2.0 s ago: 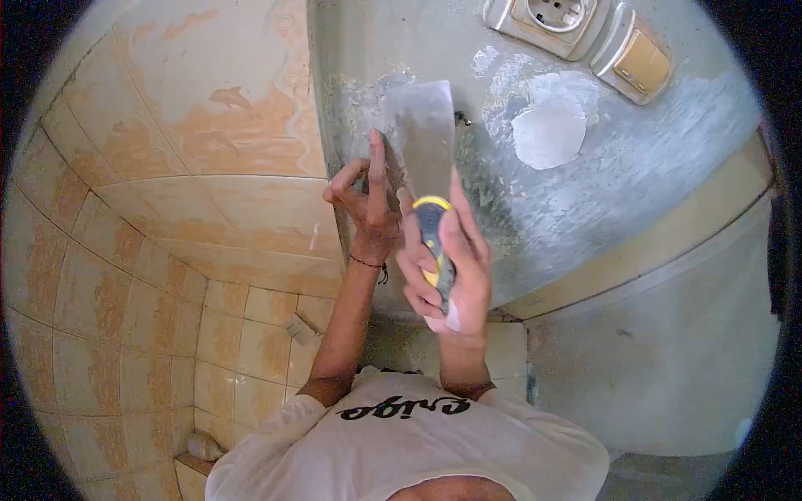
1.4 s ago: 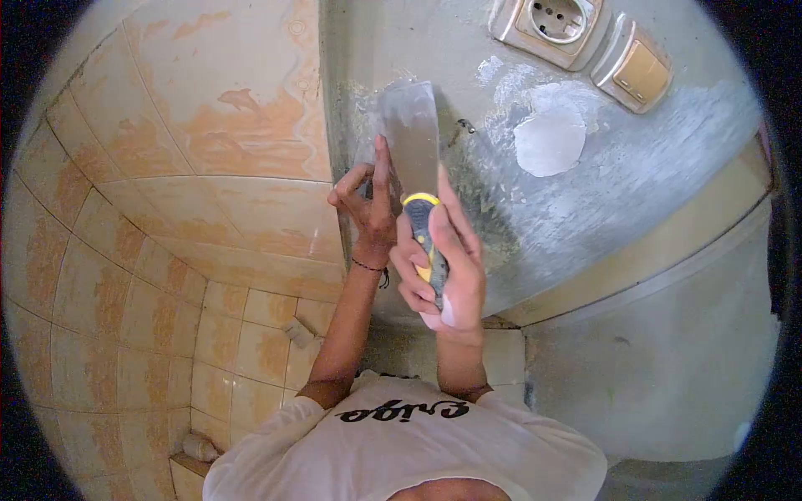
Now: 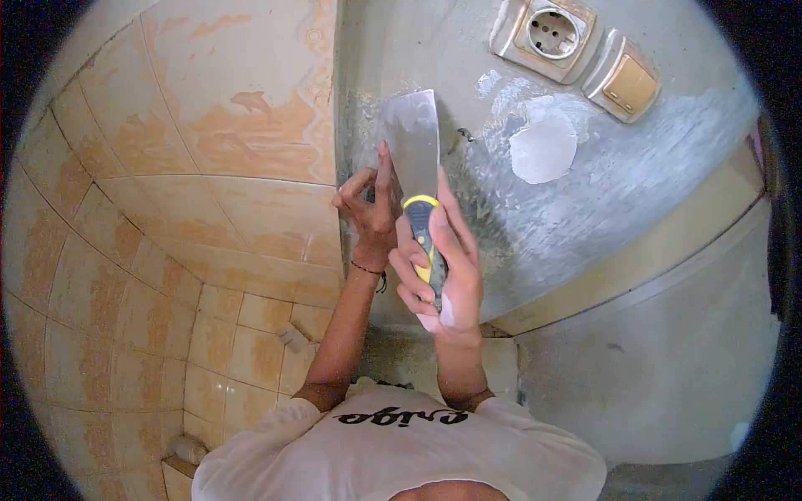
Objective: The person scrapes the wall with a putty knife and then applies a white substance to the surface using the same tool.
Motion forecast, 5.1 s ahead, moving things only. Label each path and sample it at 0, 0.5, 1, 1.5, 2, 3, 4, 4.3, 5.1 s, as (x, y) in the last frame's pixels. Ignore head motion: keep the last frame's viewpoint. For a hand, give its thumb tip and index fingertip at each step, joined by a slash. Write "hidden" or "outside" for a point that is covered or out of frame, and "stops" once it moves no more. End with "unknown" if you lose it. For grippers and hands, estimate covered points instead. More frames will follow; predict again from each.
putty knife with yellow and gray handle: (420, 199) (430, 206) (426, 200) (432, 213) (402, 184) (420, 196) (433, 217) (430, 211) (404, 198)
left hand: (396, 186)/(382, 151) (398, 185)/(380, 146) (400, 186)/(381, 154) (406, 185)/(385, 149) (385, 210)/(369, 185) (399, 191)/(384, 153) (407, 193)/(384, 152) (403, 189)/(380, 149) (399, 192)/(385, 161)
right hand: (446, 215)/(434, 169) (451, 226)/(442, 175) (446, 219)/(436, 172) (452, 226)/(439, 181) (424, 197)/(411, 155) (442, 209)/(432, 165) (453, 233)/(444, 183) (444, 222)/(435, 173) (426, 214)/(419, 169)

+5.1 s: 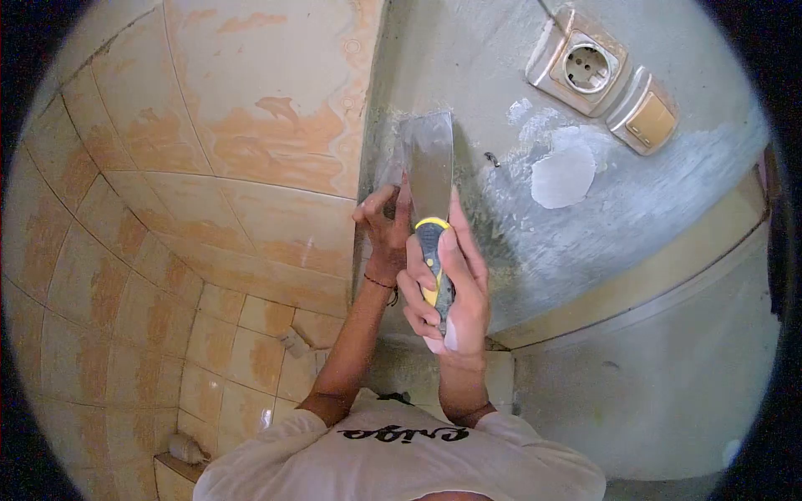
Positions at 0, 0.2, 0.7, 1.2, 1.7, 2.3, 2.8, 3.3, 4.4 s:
putty knife with yellow and gray handle: (431, 220) (431, 220) (431, 218) (448, 221) (456, 231) (447, 225) (451, 219) (435, 216) (456, 242)

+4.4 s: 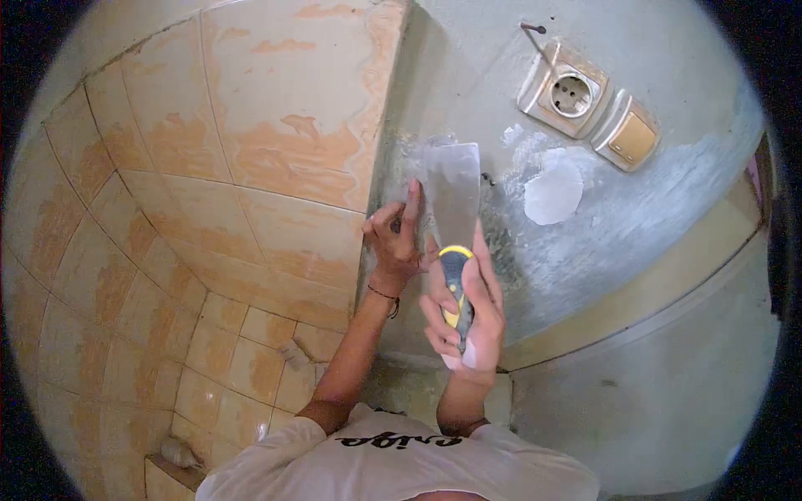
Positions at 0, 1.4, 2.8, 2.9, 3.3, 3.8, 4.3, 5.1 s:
putty knife with yellow and gray handle: (455, 249) (466, 230) (435, 231) (457, 222) (466, 252) (495, 275) (498, 246) (490, 233)
left hand: (420, 221)/(414, 189) (437, 216)/(430, 193) (417, 235)/(405, 223) (416, 235)/(400, 219) (433, 240)/(420, 218) (421, 233)/(410, 222) (430, 215)/(425, 199) (425, 224)/(413, 205)
right hand: (476, 264)/(469, 215) (490, 244)/(461, 216) (454, 245)/(432, 212) (464, 238)/(441, 202) (483, 273)/(466, 231) (511, 288)/(480, 256) (520, 258)/(495, 217) (516, 245)/(490, 202)

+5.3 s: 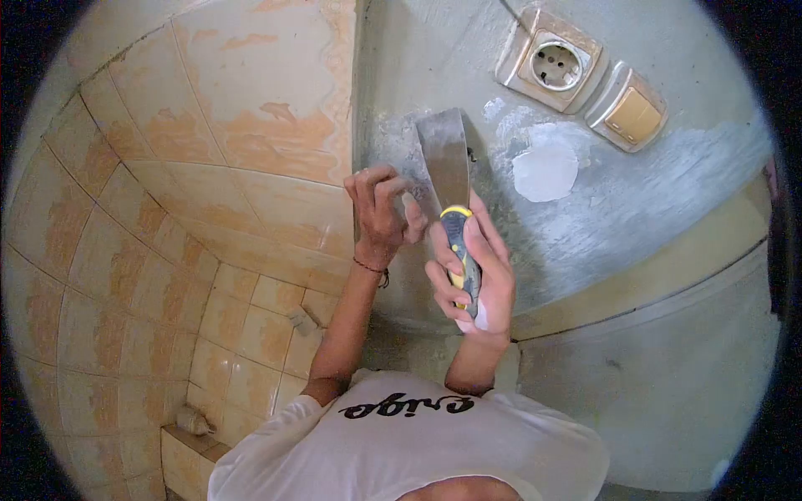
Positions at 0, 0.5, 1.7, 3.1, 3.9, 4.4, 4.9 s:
putty knife with yellow and gray handle: (455, 210) (438, 208) (450, 225) (440, 221) (464, 223) (429, 198) (454, 223)
left hand: (417, 198)/(405, 183) (422, 192)/(411, 180) (395, 247)/(372, 221) (409, 200)/(403, 178) (407, 182)/(403, 166) (410, 188)/(405, 172) (411, 190)/(406, 170)
right hand: (476, 224)/(459, 178) (461, 217)/(435, 178) (469, 235)/(450, 195) (459, 232)/(443, 189) (483, 233)/(456, 190) (447, 208)/(424, 175) (475, 236)/(458, 189)

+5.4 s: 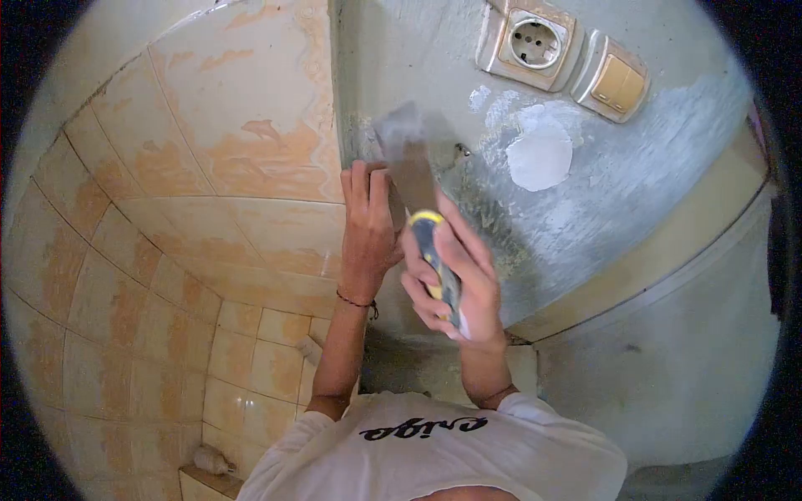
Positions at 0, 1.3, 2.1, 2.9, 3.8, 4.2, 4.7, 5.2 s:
putty knife with yellow and gray handle: (424, 217) (446, 214) (452, 211) (434, 236) (438, 228) (428, 228) (421, 227) (421, 219)
left hand: (405, 196)/(394, 174) (407, 187)/(399, 173) (408, 198)/(398, 181) (411, 219)/(395, 195) (407, 210)/(396, 195) (402, 210)/(396, 194) (407, 217)/(394, 192) (406, 215)/(395, 193)
right hand: (449, 229)/(427, 185) (467, 226)/(446, 180) (477, 219)/(448, 177) (453, 242)/(405, 256) (458, 239)/(446, 198) (435, 241)/(444, 198) (424, 241)/(440, 200) (426, 240)/(442, 197)

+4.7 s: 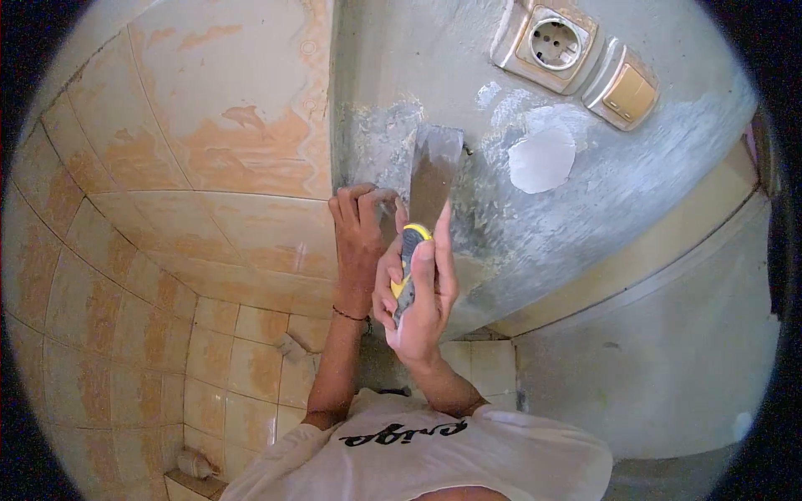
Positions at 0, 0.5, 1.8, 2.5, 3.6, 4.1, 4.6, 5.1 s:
putty knife with yellow and gray handle: (417, 229) (418, 221) (430, 214) (445, 210) (445, 215) (440, 215) (455, 207) (467, 216)
right hand: (422, 245)/(437, 200) (424, 244)/(439, 198) (442, 233)/(444, 186) (453, 225)/(454, 174) (455, 232)/(452, 181) (449, 231)/(451, 180) (475, 220)/(459, 178) (493, 228)/(464, 185)

